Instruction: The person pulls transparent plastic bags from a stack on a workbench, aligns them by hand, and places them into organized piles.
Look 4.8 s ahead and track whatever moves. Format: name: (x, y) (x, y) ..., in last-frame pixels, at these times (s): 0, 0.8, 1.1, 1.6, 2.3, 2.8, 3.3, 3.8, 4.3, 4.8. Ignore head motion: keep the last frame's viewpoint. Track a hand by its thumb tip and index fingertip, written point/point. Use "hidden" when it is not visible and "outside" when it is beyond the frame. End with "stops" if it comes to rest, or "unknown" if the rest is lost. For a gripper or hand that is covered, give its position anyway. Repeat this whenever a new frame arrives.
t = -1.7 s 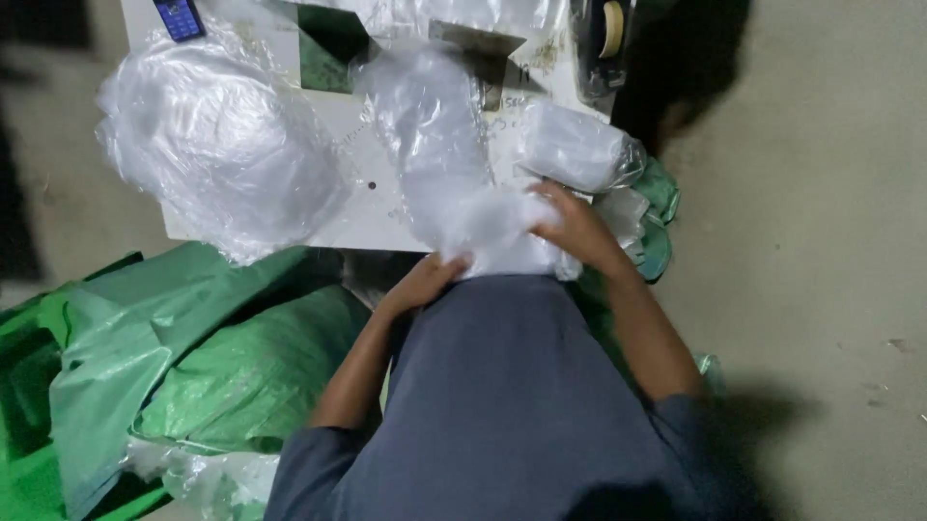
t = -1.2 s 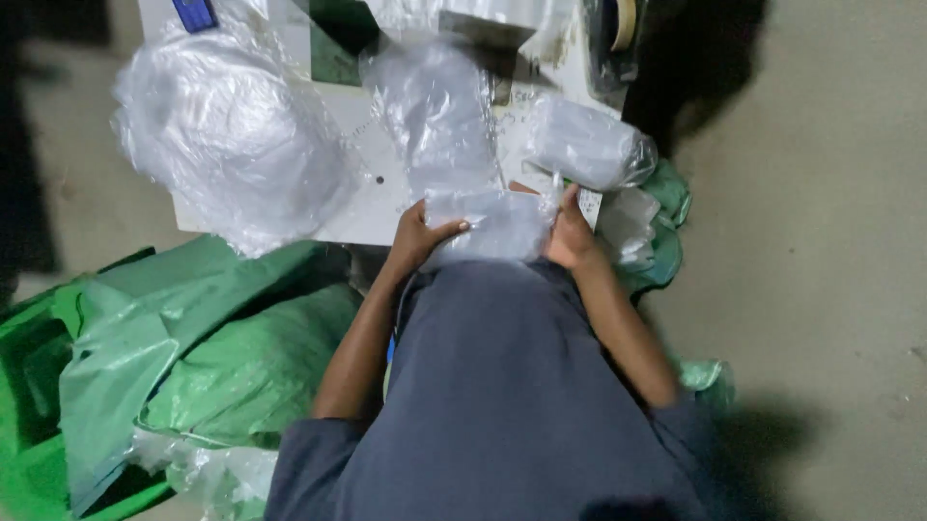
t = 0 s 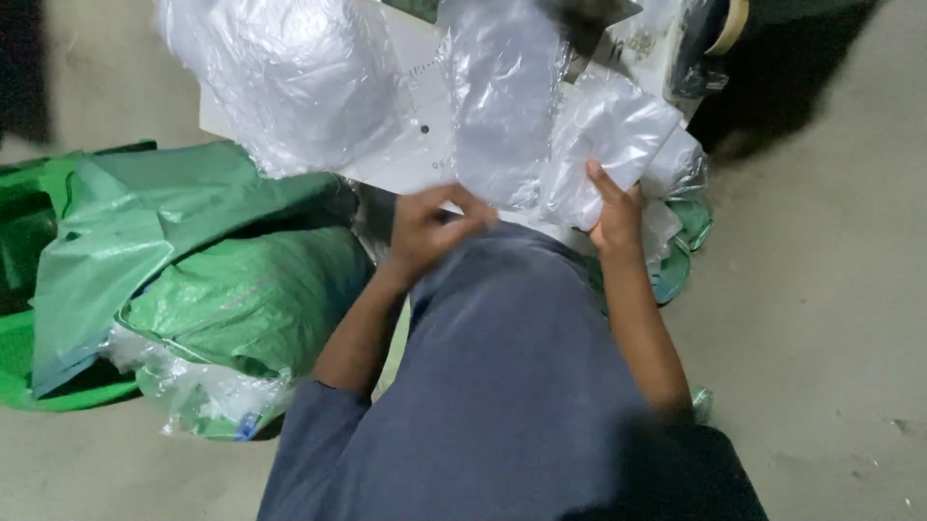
folded bundle of clear plastic bags: (605, 148) (551, 170) (556, 148) (551, 223) (548, 200) (525, 197) stops
stack of clear plastic bags: (500, 101) (500, 101) (497, 85) (504, 82) (504, 82) (518, 116) (532, 223) (530, 186) (516, 137) (531, 139)
left hand: (482, 228)/(481, 226) (451, 137)/(444, 142) (474, 117)/(478, 140) (546, 177)/(540, 170) (533, 147)/(530, 141) (500, 117)/(482, 124) (511, 192)/(500, 214) (505, 172)/(487, 122) (459, 119)/(456, 117) (501, 116)/(507, 121)
right hand: (588, 156)/(605, 149) (533, 174)/(553, 168) (541, 153)/(564, 139) (528, 197)/(531, 188) (582, 172)/(569, 177) (586, 99)/(562, 108) (552, 209)/(540, 189) (551, 196)/(550, 180) (568, 154)/(549, 149) (535, 150)/(548, 138)

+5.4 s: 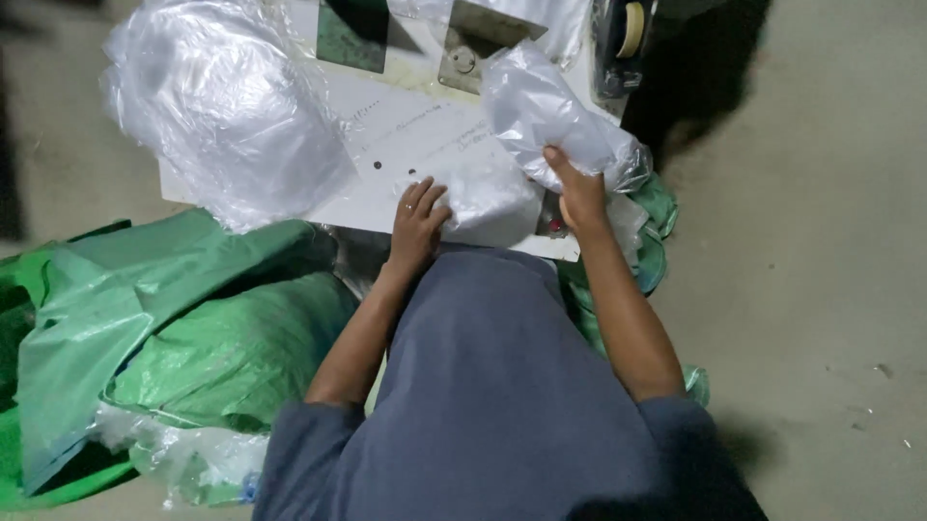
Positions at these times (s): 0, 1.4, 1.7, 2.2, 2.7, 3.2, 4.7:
folded bundle of clear plastic bags: (482, 200) (463, 224) (510, 193) (524, 200) (520, 190) (523, 195) (485, 206)
stack of clear plastic bags: (547, 116) (587, 144) stops
left hand: (445, 213)/(445, 211) (440, 227)/(408, 195) (337, 180)/(330, 179) (330, 169)/(320, 172) (317, 168)/(312, 172) (310, 175)/(307, 176) (471, 214)/(469, 204)
right hand: (541, 150)/(556, 131) (472, 235)/(485, 215) (507, 220)/(515, 207) (543, 202)/(550, 206) (537, 199)/(546, 199) (540, 204)/(554, 198) (532, 210)/(528, 204)

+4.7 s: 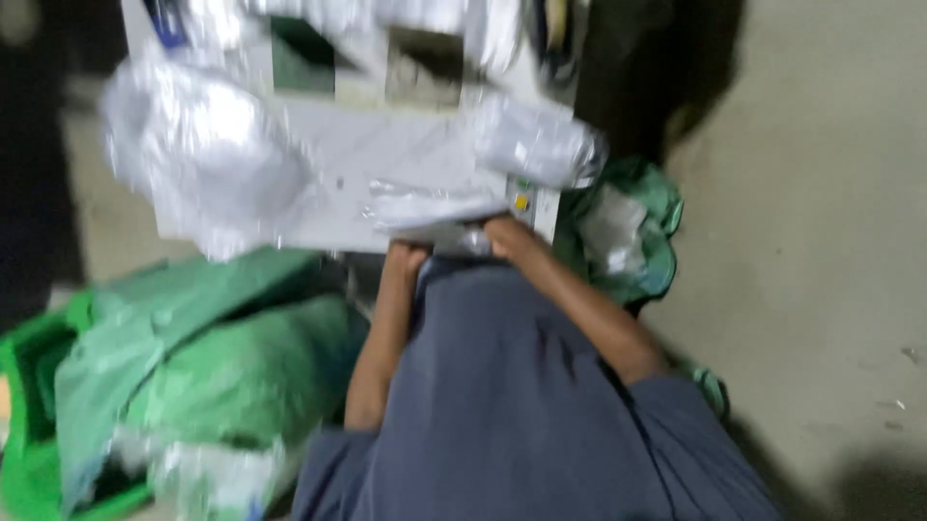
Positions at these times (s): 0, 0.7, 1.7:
folded bundle of clear plastic bags: (435, 211) (444, 192) (406, 186)
left hand: (427, 221)/(426, 212) (447, 180)/(446, 177) (401, 188)/(394, 166)
right hand: (481, 211)/(477, 205) (459, 208)/(479, 201) (414, 174)/(421, 151)

